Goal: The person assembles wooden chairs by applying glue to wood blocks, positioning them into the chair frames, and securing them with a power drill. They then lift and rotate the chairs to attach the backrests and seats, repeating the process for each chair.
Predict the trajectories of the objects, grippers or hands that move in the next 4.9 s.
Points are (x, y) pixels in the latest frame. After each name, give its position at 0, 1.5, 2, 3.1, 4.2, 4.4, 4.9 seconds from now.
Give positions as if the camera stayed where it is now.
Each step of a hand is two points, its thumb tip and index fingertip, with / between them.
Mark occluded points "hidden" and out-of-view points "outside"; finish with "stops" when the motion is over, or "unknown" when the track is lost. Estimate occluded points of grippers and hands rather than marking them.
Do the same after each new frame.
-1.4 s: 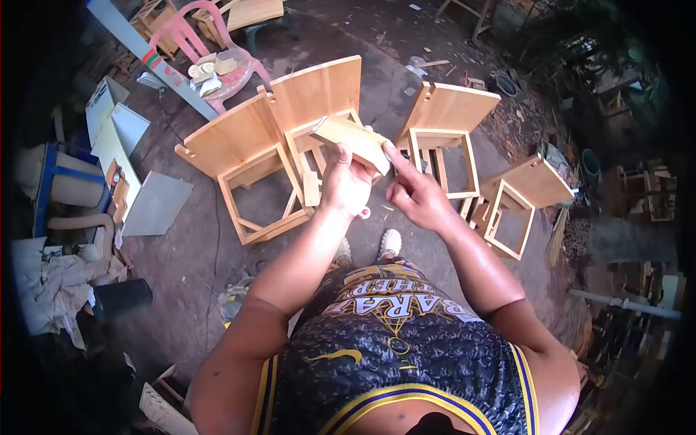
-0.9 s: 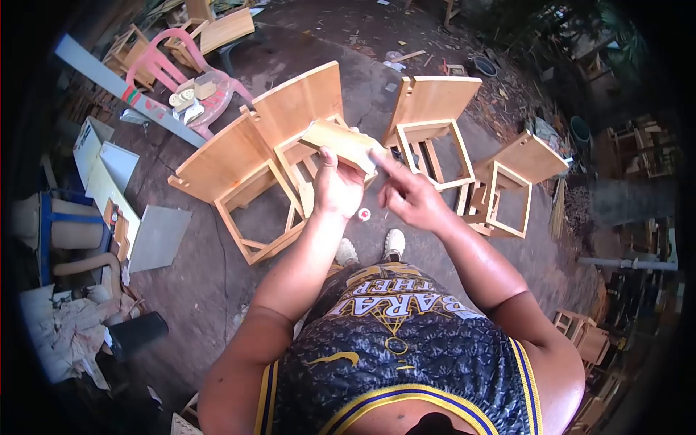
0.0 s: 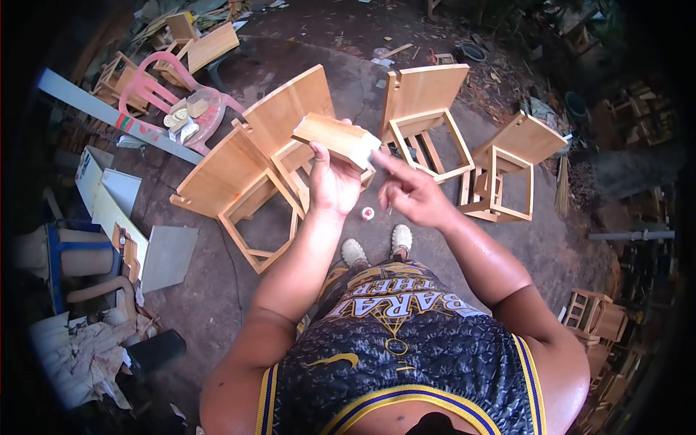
short angled wood block: (337, 140) (365, 166) (371, 174) (375, 152) (385, 171) (391, 170) (395, 163)
left hand: (309, 144)/(340, 123) (385, 205)/(372, 157) (388, 202)/(374, 158) (389, 188)/(379, 148) (392, 195)/(385, 152) (396, 199)/(391, 156) (403, 191)/(396, 147)
right hand: (393, 195)/(372, 152) (385, 195)/(360, 165) (393, 188)/(366, 154) (400, 189)/(374, 160) (408, 163)/(385, 141) (410, 157)/(387, 133) (425, 165)/(401, 137)

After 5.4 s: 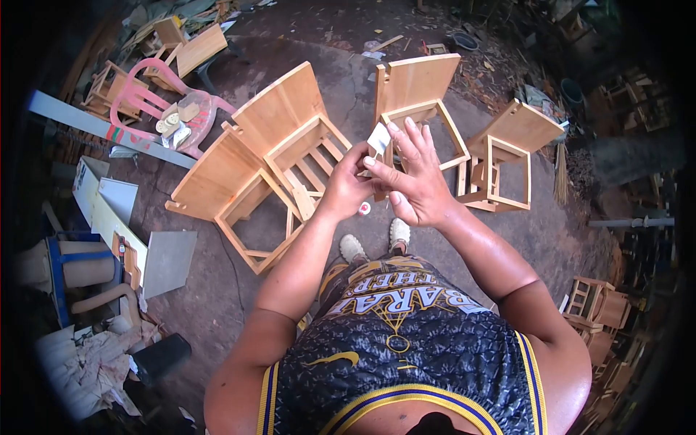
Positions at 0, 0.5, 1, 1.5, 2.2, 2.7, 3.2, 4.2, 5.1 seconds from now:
short angled wood block: (380, 151) (388, 165) (444, 156) (482, 129) (443, 141) (412, 163) (407, 158) (409, 164) (453, 171)
wooden chair with slatted frame: (420, 116) (420, 116) (420, 116) (420, 116) (420, 116) (414, 132) (412, 137) (423, 153) (430, 154)
left hand: (389, 183)/(378, 149) (390, 189)/(389, 145) (442, 163)/(445, 140) (479, 129)/(479, 117) (452, 137)/(447, 141) (416, 160)/(411, 162) (414, 157)/(405, 154) (414, 163)/(407, 160) (443, 181)/(436, 181)
right hand: (390, 191)/(373, 156) (426, 156)/(400, 131) (478, 132)/(451, 115) (507, 116)/(488, 106) (463, 145)/(459, 125) (446, 136)/(455, 128) (447, 145)/(455, 142) (451, 174)/(461, 175) (459, 169)/(451, 159)

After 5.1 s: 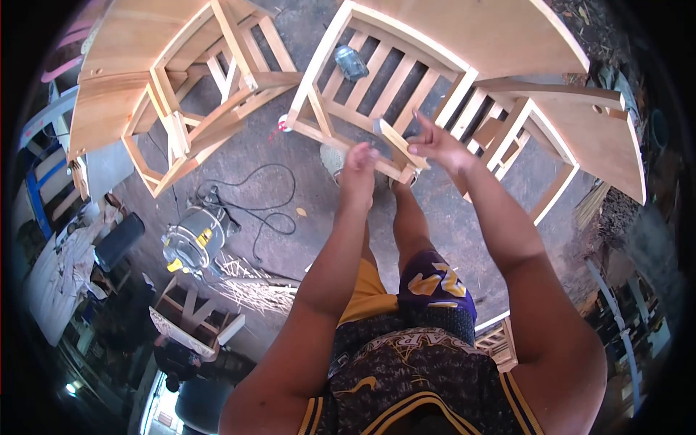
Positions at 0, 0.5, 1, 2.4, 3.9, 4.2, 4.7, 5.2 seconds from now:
short angled wood block: (400, 145) (387, 147) stops
right hand: (410, 150)/(417, 114) (395, 148)/(383, 108) (395, 149)/(382, 113) (396, 149)/(378, 115) (417, 151)/(389, 117) (422, 151)/(393, 116) (419, 156)/(393, 121) (401, 156)/(380, 121)

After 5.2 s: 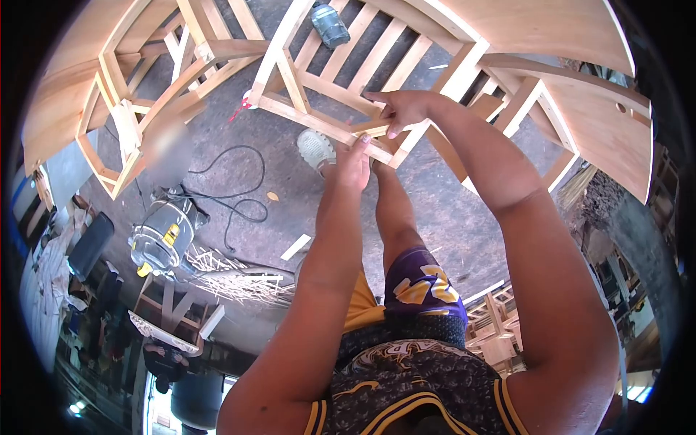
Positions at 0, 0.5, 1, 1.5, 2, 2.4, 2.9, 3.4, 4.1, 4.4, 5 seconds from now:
left hand: (369, 136)/(354, 121) (356, 134)/(344, 120) (368, 144)/(353, 124) (366, 146)/(357, 128) (373, 150)/(362, 130) (367, 134)/(351, 116) (359, 134)/(352, 120) stops
right hand: (394, 137)/(368, 93) (394, 137)/(367, 94) (394, 137)/(368, 93) (394, 138)/(367, 94) (394, 139)/(368, 93) (398, 139)/(370, 94) (534, 152)/(530, 150) (494, 119)/(491, 121) (513, 135)/(516, 131) (516, 152)/(510, 151) (498, 127)/(500, 126)

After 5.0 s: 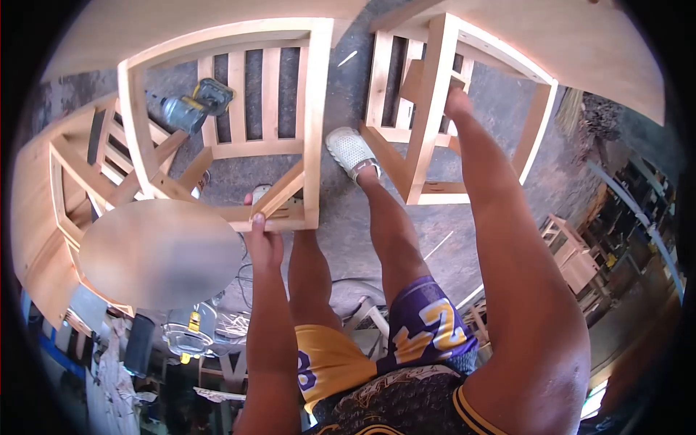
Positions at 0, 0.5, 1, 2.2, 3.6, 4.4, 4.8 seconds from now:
small dark screw: hidden hidden (447, 127) (255, 196) stops
right hand: (441, 94)/(445, 91) (434, 85)/(429, 84) (445, 124)/(442, 127) (250, 197)/(248, 196) (232, 135)/(217, 99) (173, 133)/(191, 112) (167, 155)/(208, 127)

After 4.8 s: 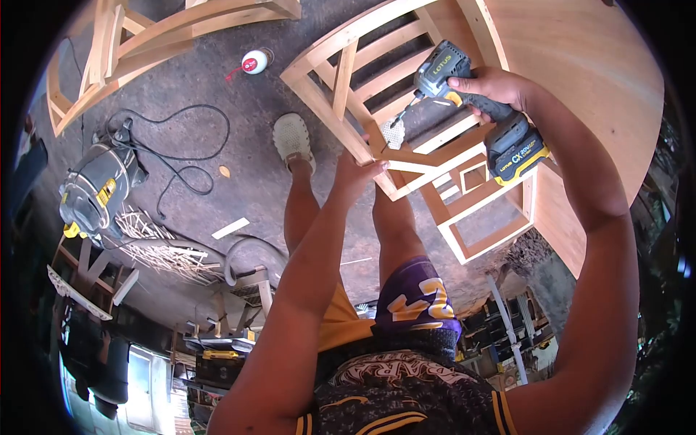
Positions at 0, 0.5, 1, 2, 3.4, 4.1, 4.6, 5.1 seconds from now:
gray and yellow cordless drill: (478, 103) (475, 110) (474, 111) (474, 116) (459, 109) (461, 118) (465, 126) (455, 135)
right hand: (449, 82)/(462, 100) (445, 91)/(461, 109) (446, 92)/(459, 109) (449, 102)/(465, 120) (449, 117)/(456, 99) (450, 127)/(457, 111) (451, 133)/(462, 112) (435, 141)/(450, 116)

